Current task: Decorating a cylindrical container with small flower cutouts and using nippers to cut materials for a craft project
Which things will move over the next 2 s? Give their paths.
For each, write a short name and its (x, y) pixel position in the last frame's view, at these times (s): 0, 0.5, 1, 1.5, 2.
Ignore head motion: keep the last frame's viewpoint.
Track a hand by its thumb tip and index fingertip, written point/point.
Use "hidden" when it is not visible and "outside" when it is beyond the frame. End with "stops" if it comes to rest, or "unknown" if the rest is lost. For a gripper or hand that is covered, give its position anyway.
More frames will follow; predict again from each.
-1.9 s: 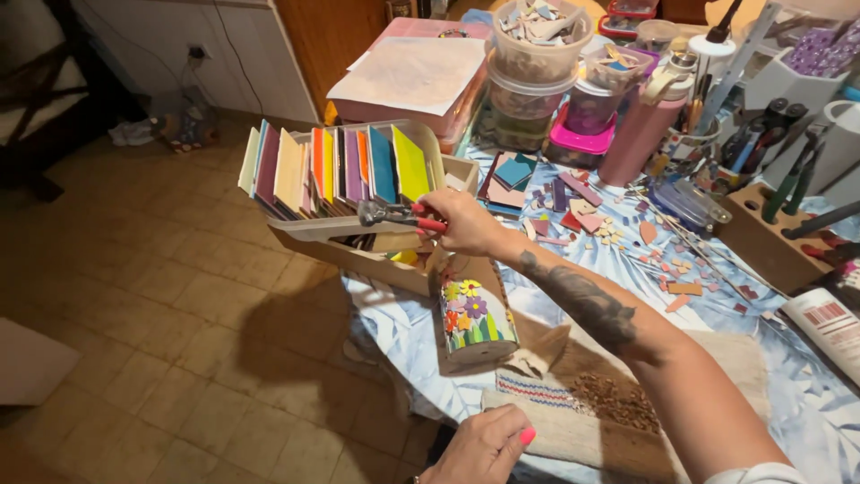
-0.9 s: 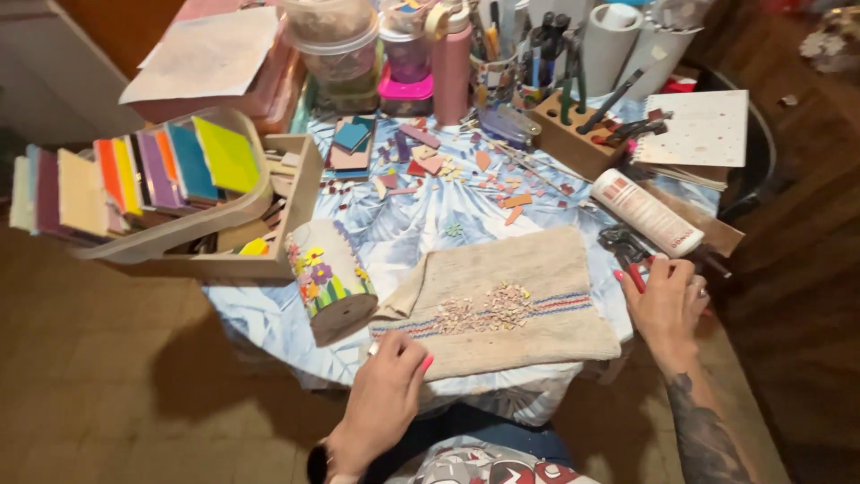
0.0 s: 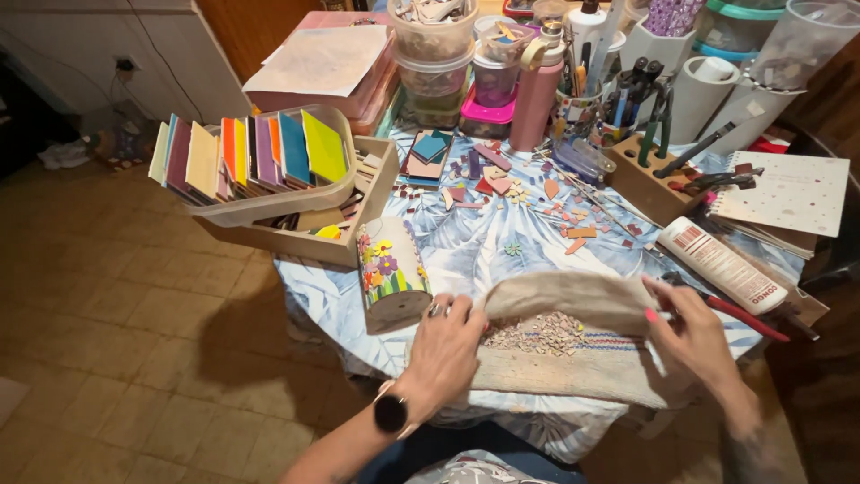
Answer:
beige striped cloth: (564, 336) (532, 357) (499, 346) (531, 353) (489, 351)
small yellow tile petal: hidden hidden hidden (509, 329) (396, 342)
left hand: (466, 335)/(479, 311) (438, 358)/(431, 363) (445, 342)/(443, 354) (506, 328)/(521, 318) (387, 337)/(414, 324)
right hand: (649, 313)/(645, 277) (616, 362)/(684, 354) (503, 369)/(503, 337) (537, 367)/(543, 345) (473, 371)/(458, 349)

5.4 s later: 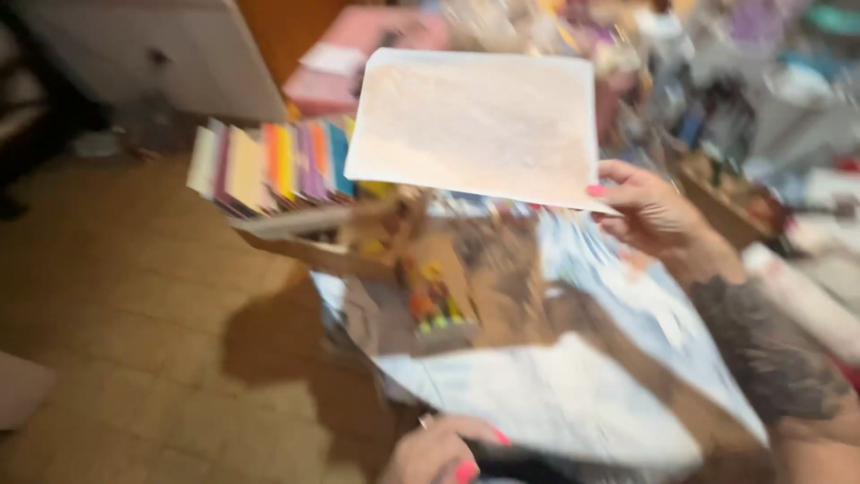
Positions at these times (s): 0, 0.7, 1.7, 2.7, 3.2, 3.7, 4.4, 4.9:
worn sandpaper sheet: (477, 128) (608, 377) (595, 352) (580, 359) stops
small yellow tile petal: hidden (584, 434) (583, 391) hidden hidden hidden (561, 408) hidden
left hand: (471, 458)/(473, 474) (584, 424)/(601, 450) (576, 388)/(575, 389) (540, 446)/(545, 428) (551, 465)/(547, 429) (553, 450)/(554, 409) (557, 411)/(559, 404) (546, 471)/(540, 425)
right hand: (590, 196)/(581, 178) (707, 438)/(688, 416) (590, 386)/(597, 415) (596, 406)/(609, 422) (502, 356)/(519, 366) (630, 409)/(646, 415) (570, 409)/(566, 427) (578, 419)/(589, 422)

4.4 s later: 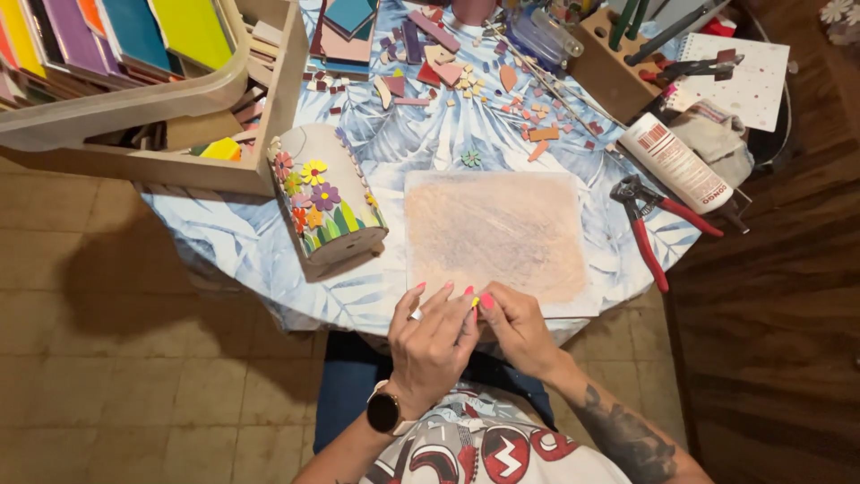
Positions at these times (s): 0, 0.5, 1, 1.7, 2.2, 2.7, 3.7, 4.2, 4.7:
left hand: (471, 307)/(473, 299) (462, 362)/(453, 320) (460, 364)/(451, 320) (458, 317)/(466, 288) (457, 317)/(465, 294) (463, 319)/(465, 300) (441, 354)/(437, 322) (454, 325)/(458, 296) (455, 316)/(462, 307)
right hand: (483, 300)/(479, 317) (489, 304)/(499, 304) (553, 301)/(560, 299) (473, 299)/(473, 316) (472, 302)/(470, 319) (477, 301)/(477, 329) (445, 311)/(455, 309) (473, 309)/(483, 327) (471, 309)/(476, 322)

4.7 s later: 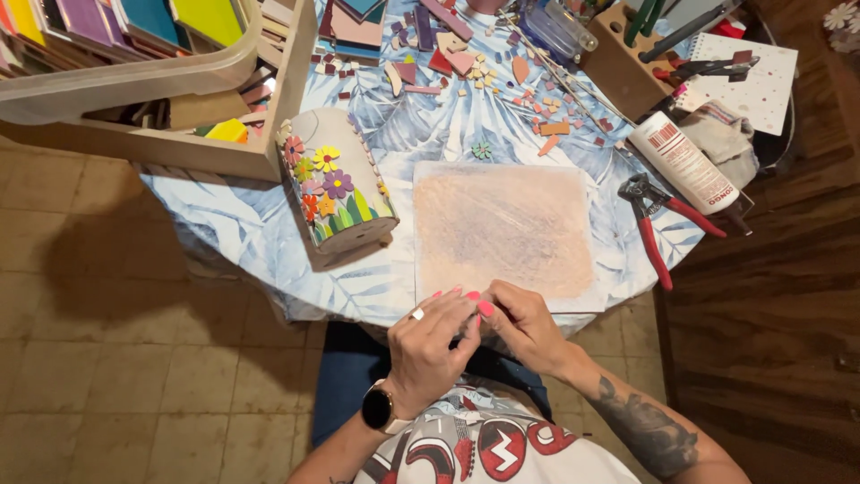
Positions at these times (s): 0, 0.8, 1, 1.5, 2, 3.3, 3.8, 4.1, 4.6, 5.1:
worn sandpaper sheet: (503, 237) (497, 238) (502, 236) (502, 236) (503, 237) (529, 212) (505, 231) stops
small yellow tile petal: hidden hidden hidden (474, 292) hidden (496, 255) (502, 265) (506, 270) (512, 279) (516, 261)
left hand: (469, 312)/(478, 304) (458, 347)/(454, 314) (459, 316)/(464, 282) (467, 304)/(472, 291) (464, 341)/(458, 316) (495, 277)/(502, 239) (460, 345)/(459, 302) (454, 354)/(455, 305) (505, 286)/(512, 248) (511, 275)/(521, 242)
right hand: (484, 306)/(487, 318) (519, 310)/(526, 307) (499, 308)/(507, 287) (481, 287)/(483, 303) (497, 292)/(508, 298) (504, 250)/(500, 273) (489, 295)/(488, 295) (444, 273)/(452, 270) (516, 271)/(518, 290) (527, 256)/(522, 283)

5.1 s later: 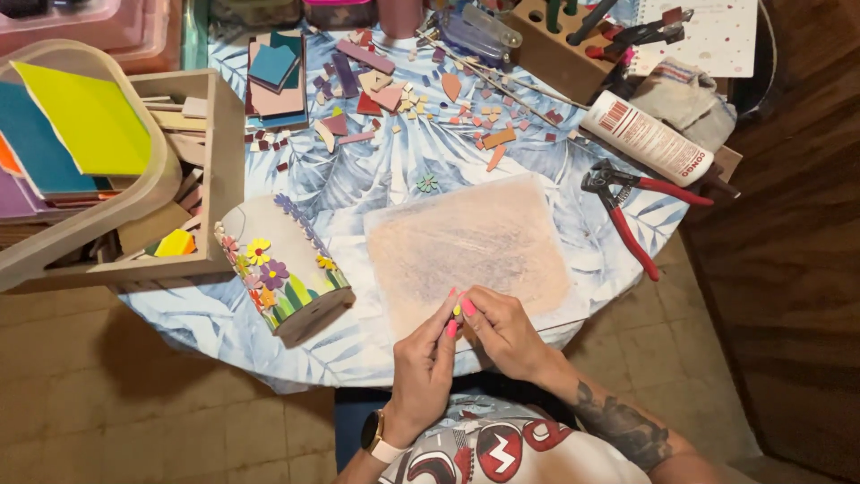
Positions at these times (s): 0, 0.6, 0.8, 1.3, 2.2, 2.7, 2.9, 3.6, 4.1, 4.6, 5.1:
small yellow tile petal: (457, 311) hidden hidden hidden hidden hidden hidden hidden hidden (270, 246) (259, 243)
white glue bottle: (646, 138) (646, 138) (646, 138) (645, 138) (756, 265) (752, 266) (749, 271) (632, 145) (613, 139) stops
left hand: (453, 327)/(457, 290) (483, 351)/(474, 327) (492, 360)/(477, 365) (488, 345)/(490, 337) (473, 321)/(465, 347) (476, 322)/(465, 347) (475, 323)/(466, 349) (445, 354)/(443, 357) (365, 349)/(373, 358) (179, 318)/(211, 296) (200, 298)/(216, 259)
right hand: (464, 305)/(472, 327) (479, 339)/(491, 335) (502, 351)/(511, 351) (652, 165)/(666, 153) (643, 335)/(651, 251) (646, 331)/(668, 249) (644, 330)/(679, 256) (634, 199)/(644, 159) (376, 383)/(355, 339) (284, 244)/(272, 237) (273, 246)/(262, 233)

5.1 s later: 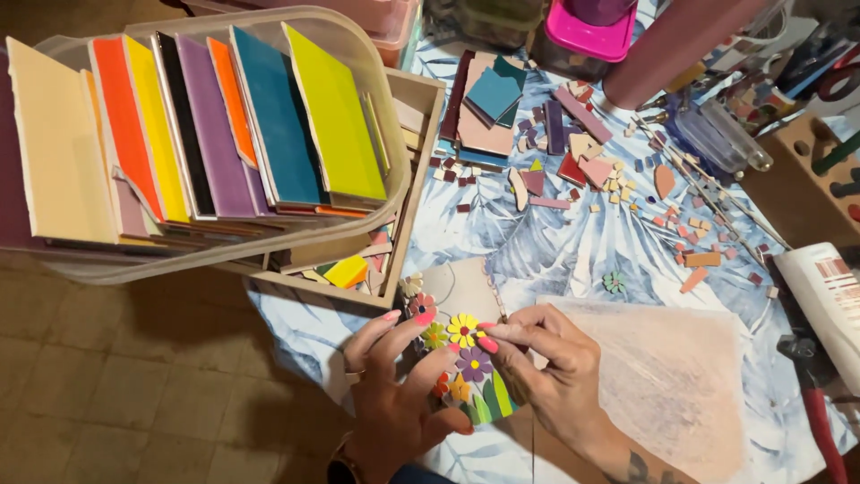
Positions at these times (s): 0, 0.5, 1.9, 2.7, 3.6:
small yellow tile petal: (480, 333) (480, 334) (475, 340) (458, 341) (463, 344)
left hand: (464, 431)/(451, 354) (460, 438)/(444, 352) (475, 436)/(464, 346) (407, 458)/(392, 356) (438, 474)/(431, 364)
right hand: (494, 343)/(490, 325) (495, 344)/(490, 321) (485, 347)/(484, 334) (497, 405)/(463, 341) (477, 351)/(479, 343)

